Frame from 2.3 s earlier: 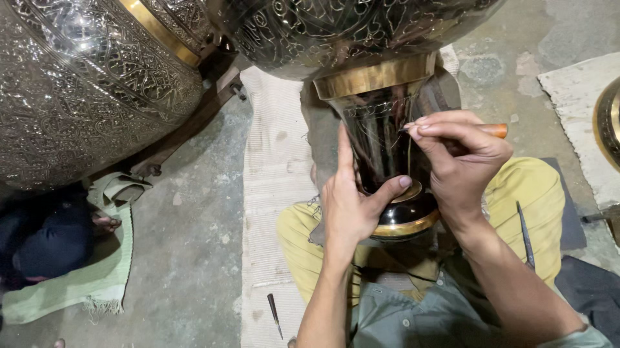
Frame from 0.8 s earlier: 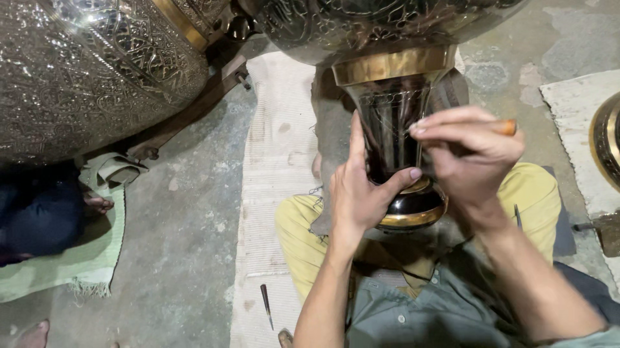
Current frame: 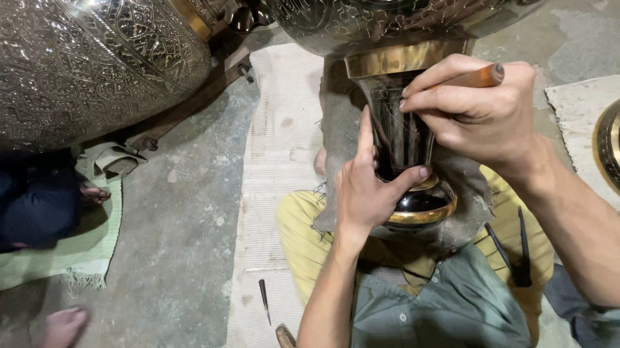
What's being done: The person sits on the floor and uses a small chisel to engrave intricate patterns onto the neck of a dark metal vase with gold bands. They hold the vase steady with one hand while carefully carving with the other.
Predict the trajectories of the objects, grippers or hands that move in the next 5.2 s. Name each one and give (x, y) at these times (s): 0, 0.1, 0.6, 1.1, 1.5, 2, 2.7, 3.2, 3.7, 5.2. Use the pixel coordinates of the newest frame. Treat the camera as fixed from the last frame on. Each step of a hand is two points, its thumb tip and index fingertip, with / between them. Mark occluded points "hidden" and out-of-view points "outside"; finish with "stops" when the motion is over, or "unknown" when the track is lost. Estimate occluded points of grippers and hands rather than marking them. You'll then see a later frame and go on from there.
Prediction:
small chisel with orange wooden handle: (460, 83) (459, 83) (466, 85) (477, 87) (485, 92) (485, 106) (487, 106) (488, 108) (488, 110) (483, 117)
right hand: (418, 97)/(407, 101) (418, 97)/(405, 100) (427, 105)/(412, 104) (432, 104)/(420, 105) (437, 105)/(429, 111) (432, 118)/(433, 122) (447, 103)/(457, 101) (444, 105)/(454, 107) (441, 104)/(450, 108) (433, 112)/(440, 126)

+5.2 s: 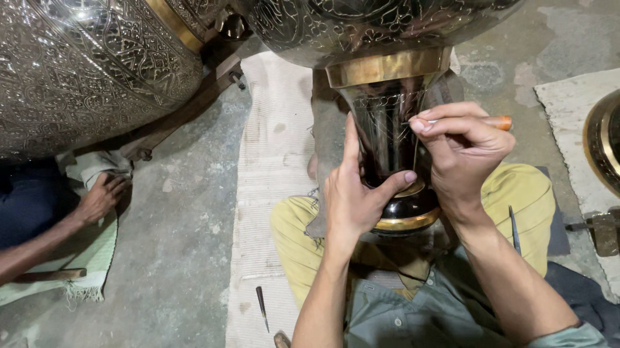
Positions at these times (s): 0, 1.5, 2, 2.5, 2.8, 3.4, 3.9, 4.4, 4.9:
small chisel with orange wooden handle: (465, 123) (457, 94) (461, 92) (465, 95) (466, 96) (475, 111) stops
right hand: (416, 118)/(423, 132) (405, 102)/(403, 108) (422, 105)/(409, 116) (419, 106)/(413, 117) (418, 105)/(414, 120) (427, 107)/(433, 117) (425, 103)/(431, 118) (416, 111)/(422, 126) (420, 108)/(426, 123)

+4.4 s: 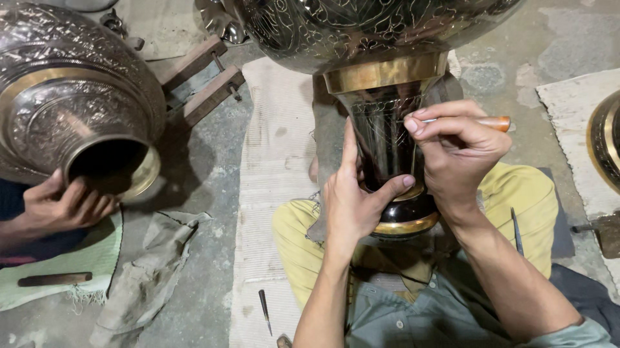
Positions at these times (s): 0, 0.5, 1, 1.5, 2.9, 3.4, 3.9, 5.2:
small chisel with orange wooden handle: (463, 122) (465, 121) (464, 122) (463, 124) (455, 138) (417, 125) (410, 129) (419, 125)
left hand: (411, 179)/(347, 110) (412, 180)/(347, 111) (412, 180)/(349, 110) (413, 178)/(348, 109) (421, 213)/(367, 130) (422, 224)/(353, 128) (423, 232)/(356, 129) (422, 227)/(365, 128)
right hand: (412, 118)/(418, 133) (415, 115)/(422, 130) (415, 115)/(421, 130) (413, 124)/(419, 142) (417, 149)/(416, 144) (389, 146)/(379, 145) (381, 153)/(376, 146) (397, 148)/(385, 150)

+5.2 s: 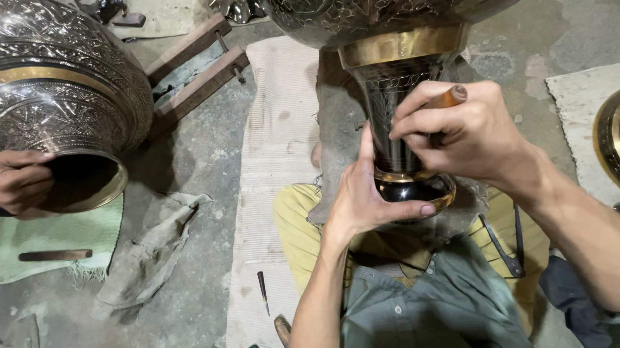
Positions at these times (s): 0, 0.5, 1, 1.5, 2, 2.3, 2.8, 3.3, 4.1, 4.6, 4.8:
small chisel with orange wooden handle: (434, 105) (443, 109) (453, 115) (461, 121) (465, 128) (466, 131) (467, 124) (469, 124) (471, 125) stops
right hand: (410, 129)/(398, 130) (413, 132)/(404, 134) (419, 139)/(410, 142) (428, 148)/(418, 147) (429, 152)/(424, 152) (430, 154)/(428, 157) (440, 122)/(454, 102) (436, 123)/(444, 112) (438, 124)/(444, 115) (432, 128)/(441, 122) (431, 130)/(441, 124)

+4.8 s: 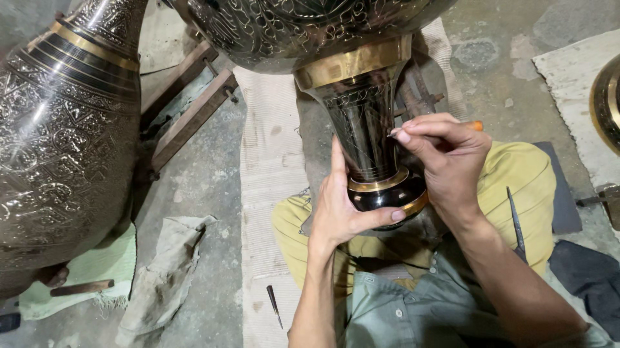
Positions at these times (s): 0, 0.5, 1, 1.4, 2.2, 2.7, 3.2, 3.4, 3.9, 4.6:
small chisel with orange wooden handle: (439, 130) (437, 138) (437, 145) (437, 148) (437, 155) (434, 150) (415, 108) (412, 114) (419, 118) (419, 123)
left hand: (403, 213)/(346, 121) (403, 214)/(347, 123) (404, 216)/(337, 124) (406, 217)/(338, 124) (405, 216)/(339, 123) (403, 215)/(341, 123) (410, 210)/(323, 121) stops
right hand: (402, 134)/(409, 128) (398, 143)/(403, 141) (398, 148)/(402, 146) (398, 151)/(401, 151) (396, 160)/(397, 160) (392, 156)/(393, 156) (374, 119)/(369, 113) (368, 117)/(363, 118) (368, 121)/(378, 132) (376, 129)/(382, 143)

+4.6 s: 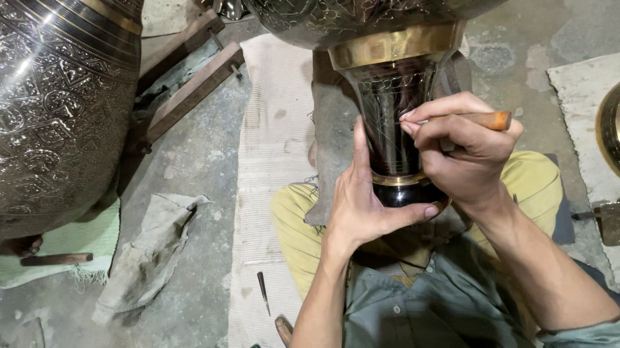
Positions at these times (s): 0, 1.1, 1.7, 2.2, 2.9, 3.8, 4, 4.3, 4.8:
small chisel with orange wooden handle: (460, 121) (457, 129) (462, 136) (466, 144) (469, 103) (468, 106) (468, 107) (467, 108) (465, 114)
right hand: (411, 123)/(417, 138) (413, 133)/(421, 149) (421, 144)/(426, 157) (426, 151)/(433, 165) (421, 104)/(432, 113) (423, 105)/(433, 118) (423, 105)/(434, 120) (422, 108)/(433, 125) (420, 116)/(434, 128)

